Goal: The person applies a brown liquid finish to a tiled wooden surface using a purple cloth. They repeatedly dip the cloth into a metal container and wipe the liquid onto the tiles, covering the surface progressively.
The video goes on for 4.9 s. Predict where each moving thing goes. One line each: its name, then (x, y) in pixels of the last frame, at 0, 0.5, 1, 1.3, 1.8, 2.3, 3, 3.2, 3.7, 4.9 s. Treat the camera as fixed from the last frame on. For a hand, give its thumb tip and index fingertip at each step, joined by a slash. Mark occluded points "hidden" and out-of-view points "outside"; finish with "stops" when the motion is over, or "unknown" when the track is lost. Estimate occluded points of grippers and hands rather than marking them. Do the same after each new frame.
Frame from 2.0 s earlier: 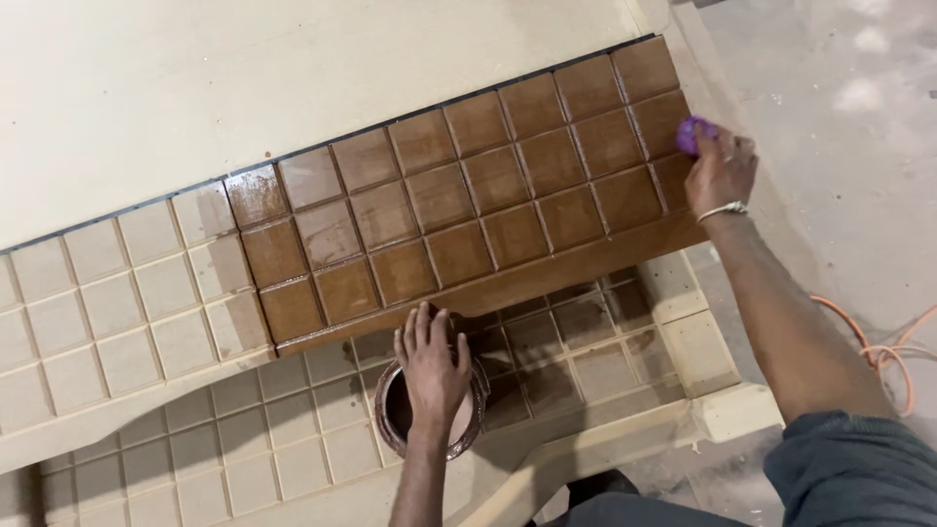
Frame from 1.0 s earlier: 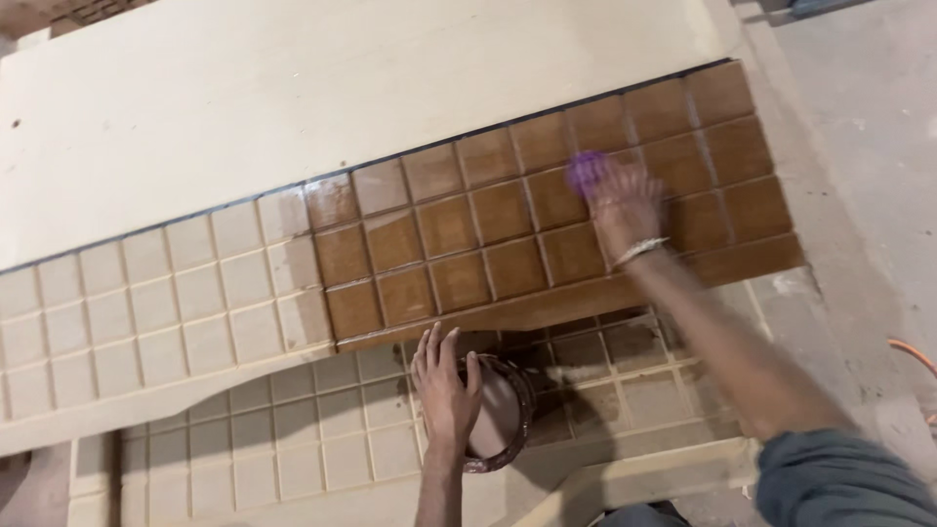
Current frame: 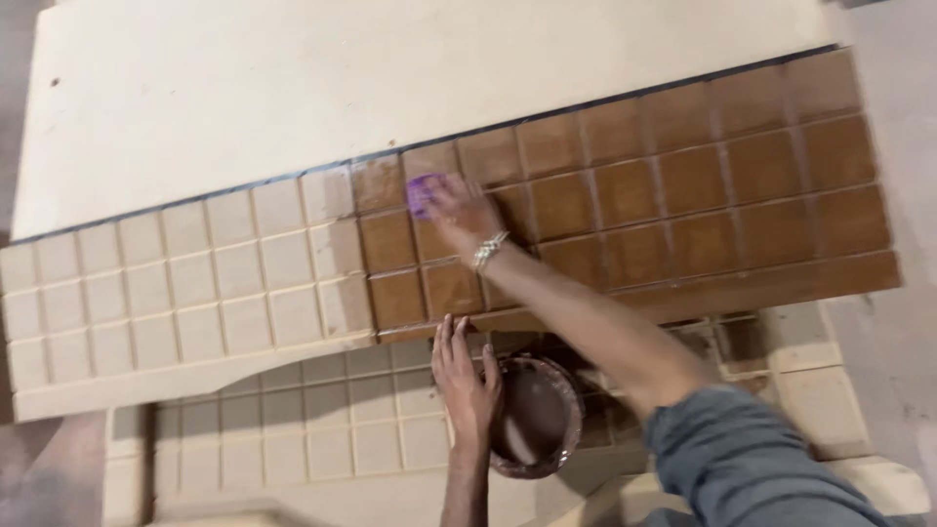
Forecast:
purple striped cloth: (426, 195) (785, 79) (358, 168) (471, 152) (799, 90) (804, 275) (411, 311) (439, 335) (613, 407) (394, 413)
round metal can of finish: (530, 416) (530, 416) (530, 416) (530, 416) (530, 416) (530, 416) (530, 416) (530, 416) (539, 395) (409, 423)
left hand: (486, 345)/(462, 316) (536, 346)/(514, 312) (550, 352)/(535, 312) (555, 349)/(527, 310) (552, 346)/(515, 311) (544, 356)/(512, 319) (393, 479)/(380, 451) (414, 475)/(403, 443) (522, 388)/(484, 355) (376, 433)/(360, 392)
right hand: (443, 205)/(413, 186) (791, 104)/(790, 65) (346, 194)/(327, 164) (485, 162)/(474, 139) (819, 116)/(802, 79) (798, 312)/(802, 266) (421, 327)/(392, 298) (443, 339)/(437, 308) (644, 402)/(610, 383) (403, 419)/(395, 398)

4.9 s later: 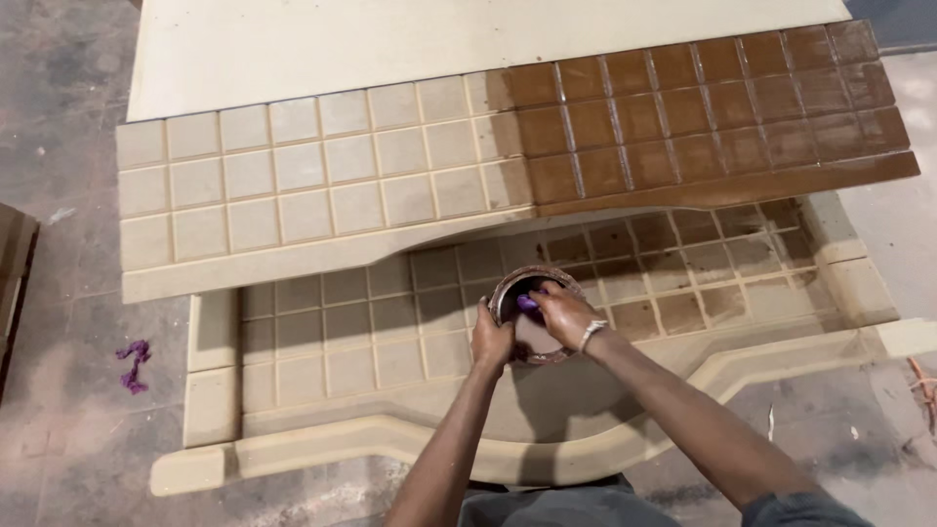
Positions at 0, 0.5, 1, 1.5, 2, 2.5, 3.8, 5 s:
purple striped cloth: (527, 303) (516, 304) (507, 305) (510, 307) (513, 309) hidden (522, 317) (534, 309)
round metal can of finish: (537, 316) (516, 323) stops
left hand: (506, 324)/(482, 294) (490, 328)/(459, 300) (455, 338)/(462, 337) (448, 334)/(456, 334) (429, 340)/(440, 342) (426, 343)/(437, 335) (459, 352)/(466, 346) (462, 347)/(469, 339)
right hand: (539, 306)/(527, 291) (526, 340)/(519, 326) (531, 317)/(508, 286) (505, 331)/(510, 326) (508, 308)/(512, 294) (514, 318)/(517, 309) (524, 312)/(523, 302) (533, 288)/(527, 293)

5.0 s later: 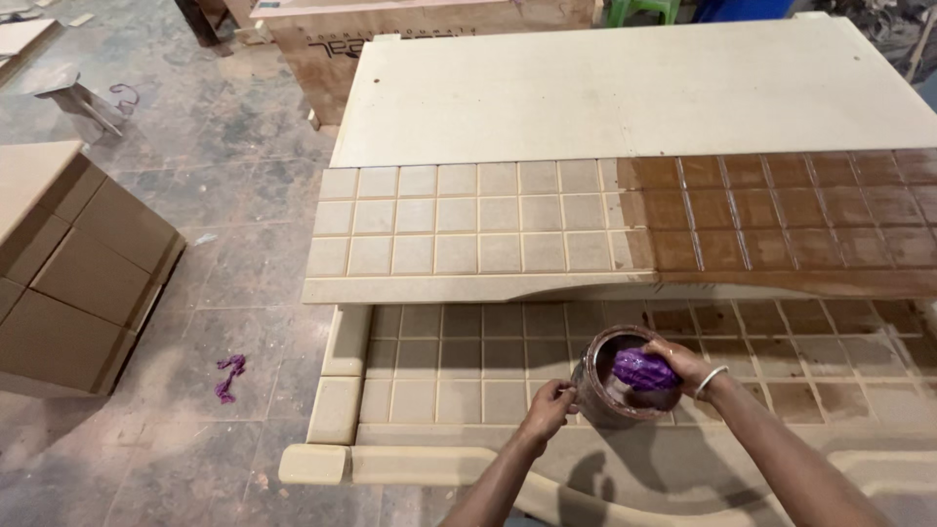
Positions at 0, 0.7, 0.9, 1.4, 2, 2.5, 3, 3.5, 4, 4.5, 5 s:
purple striped cloth: (641, 369) (641, 372) (642, 376) (622, 368) hidden hidden hidden hidden (626, 372) stops
left hand: (572, 392)/(575, 388) (577, 389)/(581, 385) (579, 391)/(583, 389) (579, 395)/(583, 394) (574, 402)/(577, 396) (560, 406)/(563, 400) (563, 405)/(566, 402) (554, 402)/(557, 399) (563, 412)/(566, 408) (572, 410)/(576, 406) (571, 408)/(575, 405)
right hand: (643, 348)/(635, 354) (630, 353)/(624, 361) (628, 377)/(624, 358) (620, 384)/(623, 370) (611, 386)/(620, 376) (609, 399)/(610, 397) (605, 382)/(604, 380) (620, 395)/(611, 393) (639, 378)/(621, 371) (633, 399)/(623, 373) (617, 384)/(641, 382)

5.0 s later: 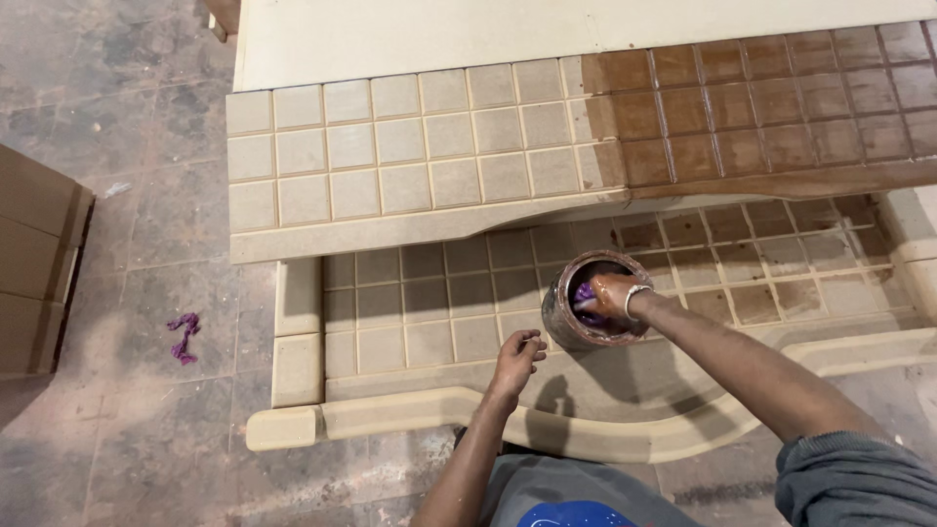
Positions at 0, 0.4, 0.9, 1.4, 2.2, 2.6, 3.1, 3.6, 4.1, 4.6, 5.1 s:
purple striped cloth: (587, 300) (589, 301) (592, 288) (591, 285) (581, 291) (626, 287) (624, 282) (655, 284) (879, 526) outside outside
left hand: (535, 340)/(539, 334) (535, 341)/(540, 334) (546, 332)/(549, 325) (544, 339)/(547, 330) (532, 338)/(538, 329) (510, 329)/(517, 322) (515, 331)/(523, 328) (553, 350)/(558, 339) outside/(876, 522) outside outside
right hand: (579, 309)/(603, 304) (588, 307)/(591, 296) (587, 301)/(588, 287) (591, 304)/(585, 279) (580, 297)/(589, 289) (617, 290)/(619, 273) (616, 281)/(624, 267) (674, 286)/(648, 265) outside/(877, 488) outside outside

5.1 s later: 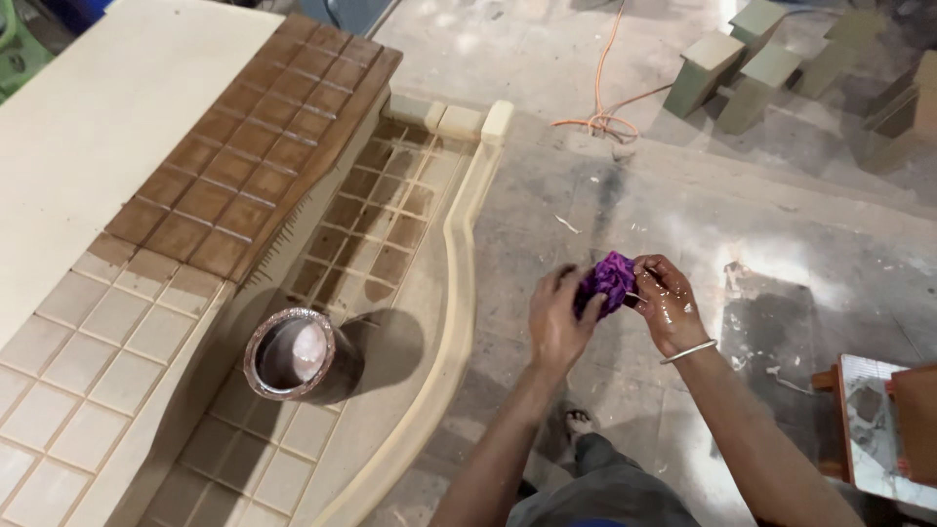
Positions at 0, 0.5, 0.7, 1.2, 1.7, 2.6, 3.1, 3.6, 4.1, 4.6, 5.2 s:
purple striped cloth: (609, 283) (618, 224) (637, 209) (643, 224) (608, 209) (650, 214) (624, 227) (656, 214) (679, 209) (653, 227) (642, 206)
left hand: (598, 294)/(583, 277) (600, 205)/(597, 214) (614, 196)/(607, 204) (613, 186)/(617, 194) (513, 214)/(511, 220) (613, 181)/(623, 188) (591, 202)/(589, 199) (607, 233)/(591, 240) (643, 200)/(636, 205) (646, 165)/(647, 167) (540, 217)/(540, 221)
right hand: (637, 273)/(640, 266) (648, 205)/(638, 207) (664, 190)/(654, 196) (661, 214)/(650, 191) (688, 165)/(674, 162) (671, 218)/(665, 146) (666, 212)/(661, 198) (694, 117)/(688, 118) (663, 156)/(661, 155) (658, 227)/(656, 195) (694, 130)/(683, 137)

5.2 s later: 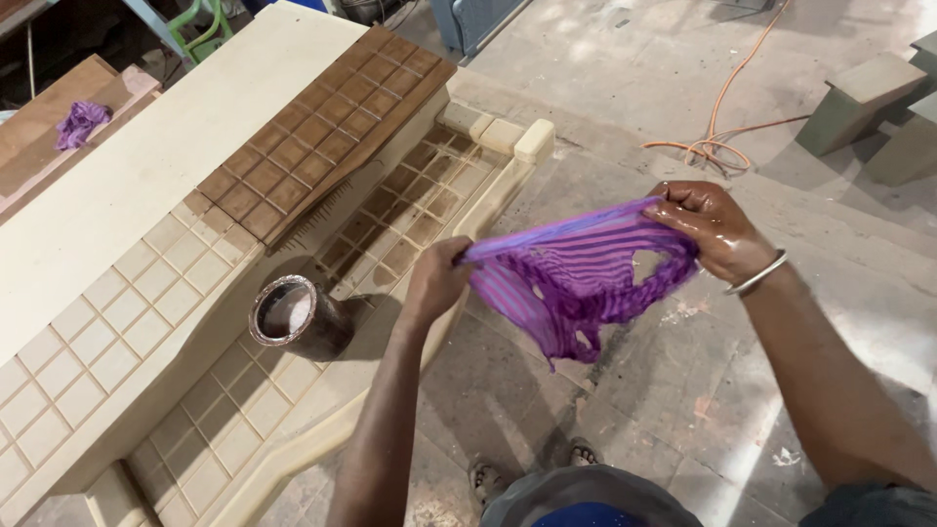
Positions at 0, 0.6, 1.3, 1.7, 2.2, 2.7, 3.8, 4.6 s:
purple striped cloth: (578, 275) (604, 263) (553, 342) (516, 340) (560, 385) (493, 410) (347, 425) (331, 309)
left hand: (474, 258)/(478, 262) (445, 286)/(449, 283) (415, 327)/(427, 327) (438, 348)/(487, 340) (533, 362)/(549, 354) (447, 424)/(469, 428) (323, 431)/(318, 420) (296, 366)/(311, 361)
right hand: (651, 210)/(642, 215) (727, 196)/(718, 183) (610, 313)/(584, 284) (534, 341)/(514, 301) (589, 359)/(562, 376) (488, 374)/(478, 391) (347, 406)/(347, 398) (321, 294)/(321, 297)

